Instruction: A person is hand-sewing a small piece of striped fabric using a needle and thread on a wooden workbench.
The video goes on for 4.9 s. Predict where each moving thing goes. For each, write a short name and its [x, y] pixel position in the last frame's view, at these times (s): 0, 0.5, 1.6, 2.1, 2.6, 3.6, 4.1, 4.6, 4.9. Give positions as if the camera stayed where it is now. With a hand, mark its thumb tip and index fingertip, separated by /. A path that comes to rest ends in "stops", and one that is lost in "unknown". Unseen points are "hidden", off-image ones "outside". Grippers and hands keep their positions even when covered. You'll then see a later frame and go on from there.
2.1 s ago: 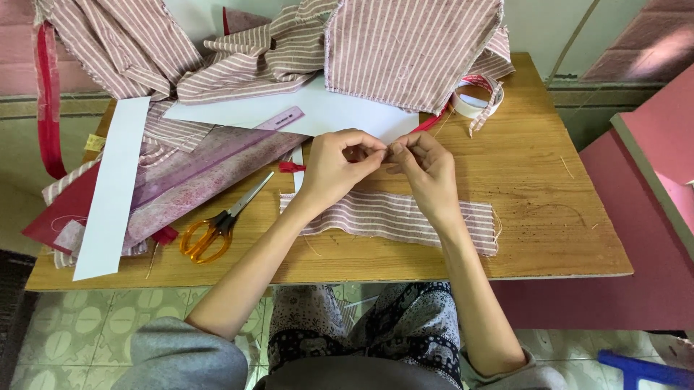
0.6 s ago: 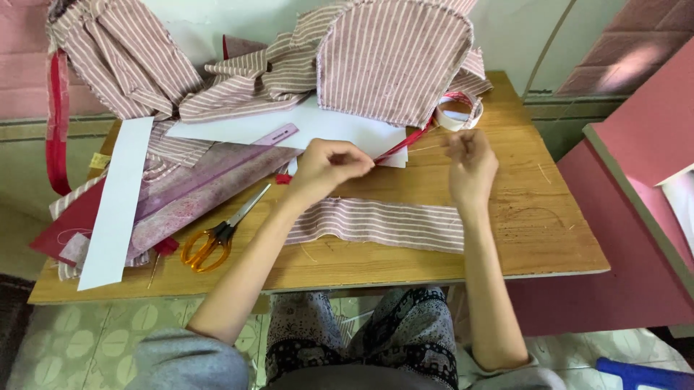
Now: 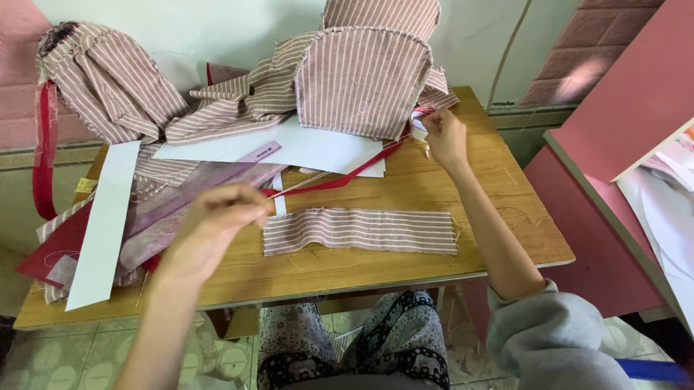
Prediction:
orange-handled scissors: [208, 244] [208, 244] [377, 195] [387, 158] [387, 162] [369, 179] stops
sewing needle with white thread: [336, 169] [281, 170] [313, 169] [302, 172] [397, 157] [367, 229] [355, 232] [365, 223] [371, 226]
left hand: [263, 211]/[271, 210] [152, 212]/[155, 207] [367, 216]/[354, 206] [366, 179]/[370, 175] [399, 167]/[390, 152] [367, 244]/[373, 243] [360, 209]/[371, 220] [353, 210]/[359, 209] [368, 222]/[371, 215]
right hand: [428, 122]/[427, 122] [420, 138]/[413, 136] [423, 109]/[420, 109] [423, 112]/[420, 110] [405, 144]/[401, 140] [369, 223]/[364, 224] [357, 235]/[356, 236] [376, 227]/[367, 229] [370, 230]/[366, 231]

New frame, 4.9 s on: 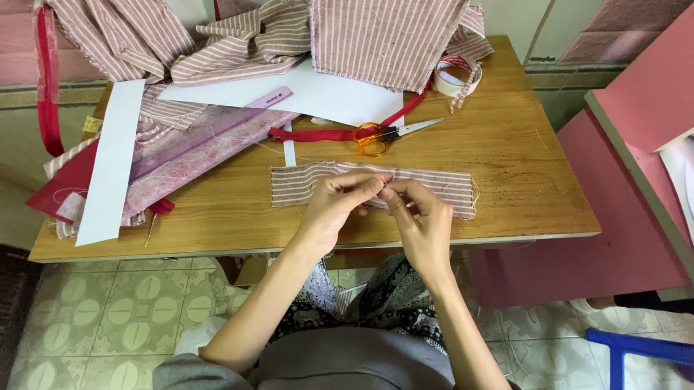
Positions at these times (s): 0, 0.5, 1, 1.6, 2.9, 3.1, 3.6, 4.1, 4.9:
left hand: [383, 181]/[386, 175] [388, 184]/[392, 177] [380, 176]/[385, 174] [378, 188]/[386, 186] [373, 181]/[364, 198] [372, 186]/[363, 200] [389, 199]/[369, 203] [359, 186]/[359, 177] [369, 200]/[377, 200]
right hand: [385, 189]/[380, 191] [398, 186]/[386, 183] [388, 187]/[380, 196] [392, 190]/[387, 195] [394, 192]/[389, 197] [390, 188]/[386, 192] [409, 182]/[402, 189] [393, 192]/[387, 201] [398, 190]/[391, 192]

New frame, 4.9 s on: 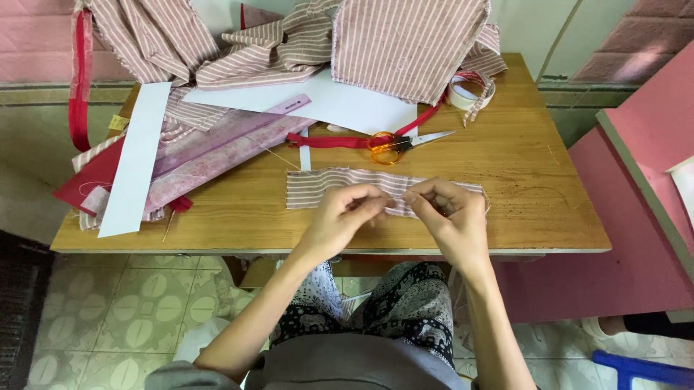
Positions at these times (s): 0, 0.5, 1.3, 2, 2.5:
sewing needle with white thread: [397, 198] [363, 193] [324, 183] [453, 198] [380, 190]
left hand: [382, 205]/[390, 206] [311, 188]/[315, 186] [174, 178]/[183, 177] [433, 203]/[451, 193] [346, 111]/[368, 130]
right hand: [412, 196]/[405, 198] [415, 197]/[406, 197] [508, 200]/[503, 202] [448, 206]/[460, 203] [398, 226]/[390, 259]

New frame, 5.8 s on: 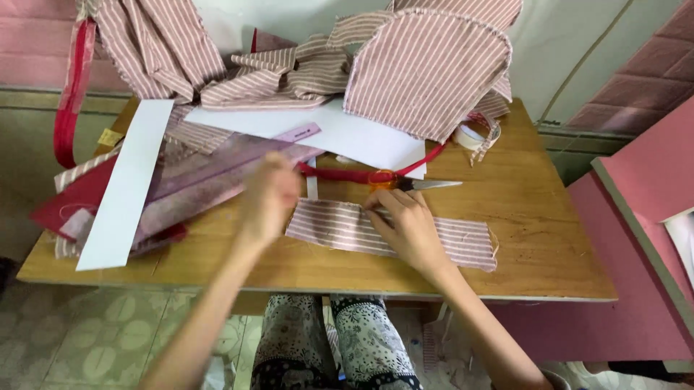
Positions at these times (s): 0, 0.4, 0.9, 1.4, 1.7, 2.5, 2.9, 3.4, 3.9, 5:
striped fabric strip: [385, 232] [379, 257] [371, 272] [369, 271] [367, 269] [371, 262] [369, 261] [368, 261] stops
sewing needle with white thread: [298, 190] [309, 233] [252, 259] [249, 257] [250, 256] [243, 250] [242, 250] stops
left hand: [287, 168]/[280, 162] [346, 243]/[325, 228] [337, 261]/[318, 250] [333, 262]/[312, 252] [332, 259]/[309, 253] [315, 258]/[295, 250] [313, 257]/[294, 249] [311, 258]/[292, 249] [315, 252]/[293, 247] [316, 257]/[293, 251]
right hand: [371, 215]/[367, 210] [364, 244]/[362, 241] [350, 256]/[346, 257] [353, 259]/[353, 252] [352, 256]/[353, 254] [415, 246]/[418, 238] [423, 248]/[425, 235] [434, 240]/[440, 235] [439, 231]/[446, 238] [380, 240]/[372, 219]

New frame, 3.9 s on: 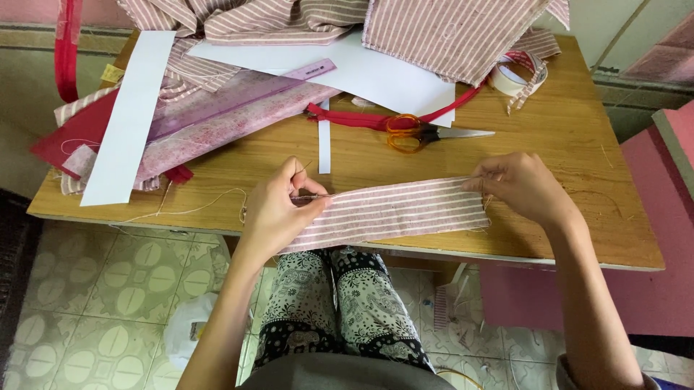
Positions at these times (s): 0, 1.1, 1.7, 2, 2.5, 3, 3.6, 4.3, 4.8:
striped fabric strip: [382, 212] [377, 215] [371, 214] stops
left hand: [325, 201]/[300, 193] [326, 206]/[300, 198] [324, 207]/[301, 197] [317, 201]/[305, 195] [320, 203]/[300, 195] [320, 201]/[299, 195] [313, 211]/[324, 202] [317, 209]/[325, 202] [323, 188]/[319, 190]
right hand: [465, 184]/[472, 193] [396, 188]/[389, 164] [335, 203]/[329, 191] [336, 202]/[330, 194] [338, 186]/[336, 203] [334, 204]/[330, 200] [336, 204]/[333, 197] [334, 200]/[337, 198] [336, 201]/[340, 203]

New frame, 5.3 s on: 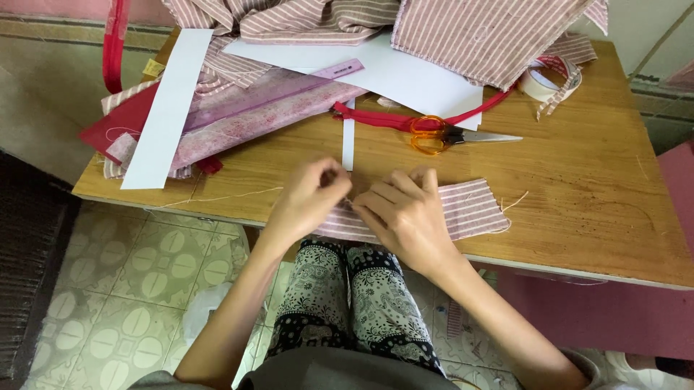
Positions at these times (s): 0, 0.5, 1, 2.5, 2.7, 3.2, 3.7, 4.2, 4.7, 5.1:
striped fabric strip: [393, 213] [394, 215] [400, 214] [401, 215] [401, 215] [403, 212] [406, 212] stops
sewing needle with white thread: [275, 190] [261, 195] [225, 167] [358, 194] [358, 195] [363, 185] [358, 179] [341, 187] [337, 136] [366, 219]
left hand: [346, 182]/[345, 185] [352, 189]/[354, 193] [23, 84]/[72, 115] [349, 208]/[359, 201] [349, 208]/[360, 200] [361, 190]/[359, 179] [345, 181]/[349, 184] [341, 173]/[330, 190] [286, 124]/[308, 86] [406, 321]/[376, 304]
right hand: [359, 205]/[366, 208] [358, 205]/[365, 209] [369, 196]/[374, 199] [369, 195]/[373, 192] [368, 195]/[372, 193] [373, 194]/[372, 190] [373, 191]/[372, 189] [375, 192]/[375, 191] [376, 189]/[377, 189] [380, 188]/[376, 186]

